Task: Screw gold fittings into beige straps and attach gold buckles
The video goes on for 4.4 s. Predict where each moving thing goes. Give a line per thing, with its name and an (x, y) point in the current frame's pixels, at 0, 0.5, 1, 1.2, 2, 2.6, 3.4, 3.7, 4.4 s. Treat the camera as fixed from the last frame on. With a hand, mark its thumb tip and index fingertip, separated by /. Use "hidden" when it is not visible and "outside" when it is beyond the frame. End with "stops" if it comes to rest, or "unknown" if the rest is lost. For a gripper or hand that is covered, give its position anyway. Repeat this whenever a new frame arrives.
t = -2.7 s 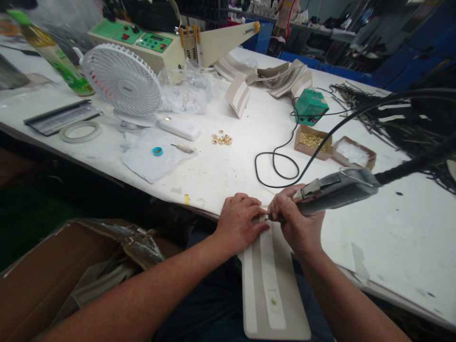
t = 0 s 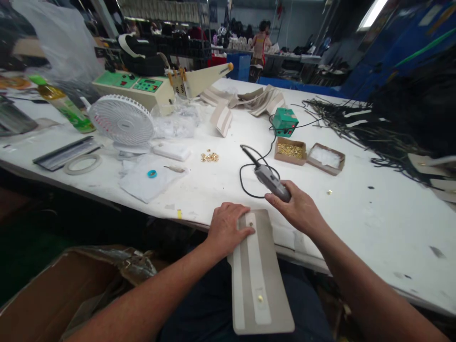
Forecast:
gray electric screwdriver: (278, 188) (291, 201) stops
beige panel with handle strap: (257, 270) (261, 269) (255, 265) (252, 265) (259, 303) outside outside outside (269, 327)
gold buckle: hidden hidden hidden (250, 222) (257, 278) (265, 325) (266, 327) (262, 318) (260, 305)
left hand: (252, 229)/(251, 211) (250, 228)/(249, 212) (249, 237)/(250, 233) (248, 241)/(249, 240) (244, 298)/(250, 309) outside outside outside (251, 317)/(266, 335)
right hand: (267, 195)/(274, 190) (259, 225)/(261, 205) (261, 236)/(261, 240) (264, 240)/(263, 240) (256, 289)/(259, 284) (270, 329)/(266, 334) (273, 327)/(266, 341) (267, 322)/(266, 329) (268, 328)/(259, 317)

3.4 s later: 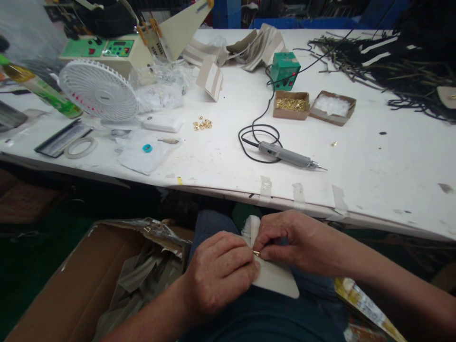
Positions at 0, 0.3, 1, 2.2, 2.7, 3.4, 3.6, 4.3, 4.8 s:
gray electric screwdriver: (288, 156) (288, 156) (288, 156) (288, 156) (288, 156) (288, 156) (288, 156) (282, 144) (276, 123)
beige panel with handle strap: (264, 270) (260, 266) (257, 252) (248, 216) (246, 213) (246, 211) (247, 211) (248, 212) (249, 214)
gold buckle: (256, 253) (252, 247) (249, 237) hidden hidden hidden hidden hidden hidden
left hand: (256, 269)/(259, 273) (250, 267)/(255, 269) (242, 247)/(253, 256) (242, 185)/(241, 177) (239, 178)/(240, 166) (243, 182)/(246, 174) stops
right hand: (262, 253)/(256, 262) (258, 250)/(256, 255) (258, 253)/(249, 246) (243, 180)/(252, 184) (244, 179)/(252, 179) (244, 175)/(248, 177) (246, 173)/(245, 171) (276, 147)/(277, 147) (247, 131)/(252, 145)

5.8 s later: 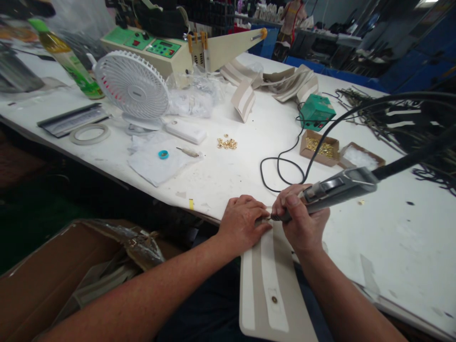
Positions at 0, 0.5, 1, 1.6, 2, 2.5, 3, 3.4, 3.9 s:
gray electric screwdriver: (331, 191) (323, 193) (325, 192) (314, 197) (370, 191) (321, 221) (394, 273) stops
beige panel with handle strap: (271, 274) (272, 274) (271, 275) (270, 272) (268, 264) (269, 262) (318, 242) (284, 260) (270, 241)
gold buckle: hidden hidden hidden hidden hidden hidden (346, 198) (284, 282) (283, 262)
left hand: (271, 226)/(271, 216) (271, 225)/(269, 219) (272, 226)/(272, 219) (270, 225)/(268, 221) (270, 226)/(271, 220) (270, 228)/(273, 221) (256, 221)/(277, 238) (292, 267)/(284, 264) (282, 254)/(284, 249)
right hand: (286, 194)/(290, 204) (277, 199)/(283, 206) (278, 200)/(286, 206) (276, 198)/(279, 210) (309, 193)/(304, 200) (326, 246)/(319, 218) (360, 250)/(330, 251) (324, 242)/(330, 220) (287, 267)/(283, 262)

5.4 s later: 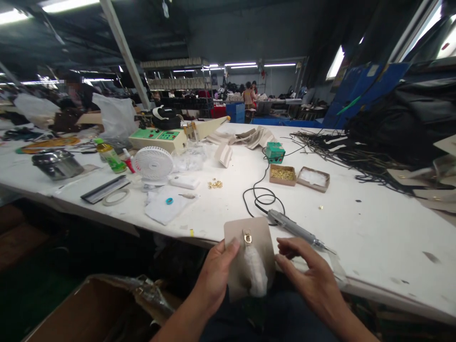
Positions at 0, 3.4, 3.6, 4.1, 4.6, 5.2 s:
beige panel with handle strap: (223, 155) (221, 155) (203, 225) (201, 252) (201, 255) (200, 258)
left hand: (241, 238)/(249, 235) (228, 219)/(234, 223) (194, 228)/(214, 227) (202, 246)/(215, 246) unknown
right hand: (279, 257)/(276, 244) (243, 144)/(248, 138) (224, 197)/(224, 189) (218, 190)/(218, 193) (220, 190)/(220, 190) (224, 194)/(225, 195)

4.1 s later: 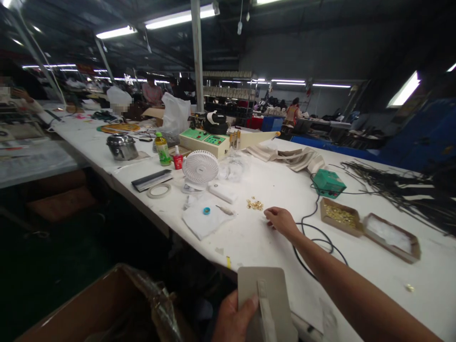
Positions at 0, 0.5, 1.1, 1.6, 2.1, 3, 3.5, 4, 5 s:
beige panel with handle strap: (266, 312) (265, 316) (265, 321) (267, 337) outside outside outside outside outside
gold buckle: hidden (262, 207) (268, 215) (271, 233) (288, 318) (308, 332) hidden hidden hidden
right hand: (265, 212)/(263, 215) (263, 210)/(262, 210) (268, 217)/(268, 218) (270, 236)/(269, 241) (293, 325)/(289, 323) (314, 339)/outside (309, 329)/(307, 332) outside/(300, 331) (293, 282)/(298, 291)

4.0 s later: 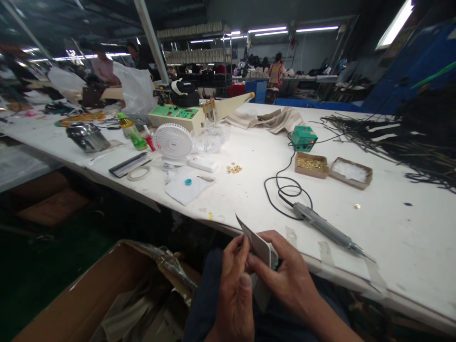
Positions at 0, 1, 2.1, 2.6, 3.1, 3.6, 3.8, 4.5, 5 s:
beige panel with handle strap: (259, 256) (249, 259) (256, 237) (256, 228) (256, 225) stops
pinch of small gold fittings: hidden hidden hidden hidden hidden hidden (327, 161) (355, 198) (355, 198)
left hand: (243, 273)/(248, 240) (250, 222)/(250, 214) (252, 218)/(253, 212) (252, 219)/(249, 212) unknown
right hand: (252, 257)/(251, 244) (258, 220)/(262, 226) (256, 217)/(260, 217) (334, 179)/(330, 182) (302, 161)/(305, 158) (308, 161)/(310, 160) (324, 162)/(325, 163) (370, 207)/(366, 203) (418, 231)/(412, 229)

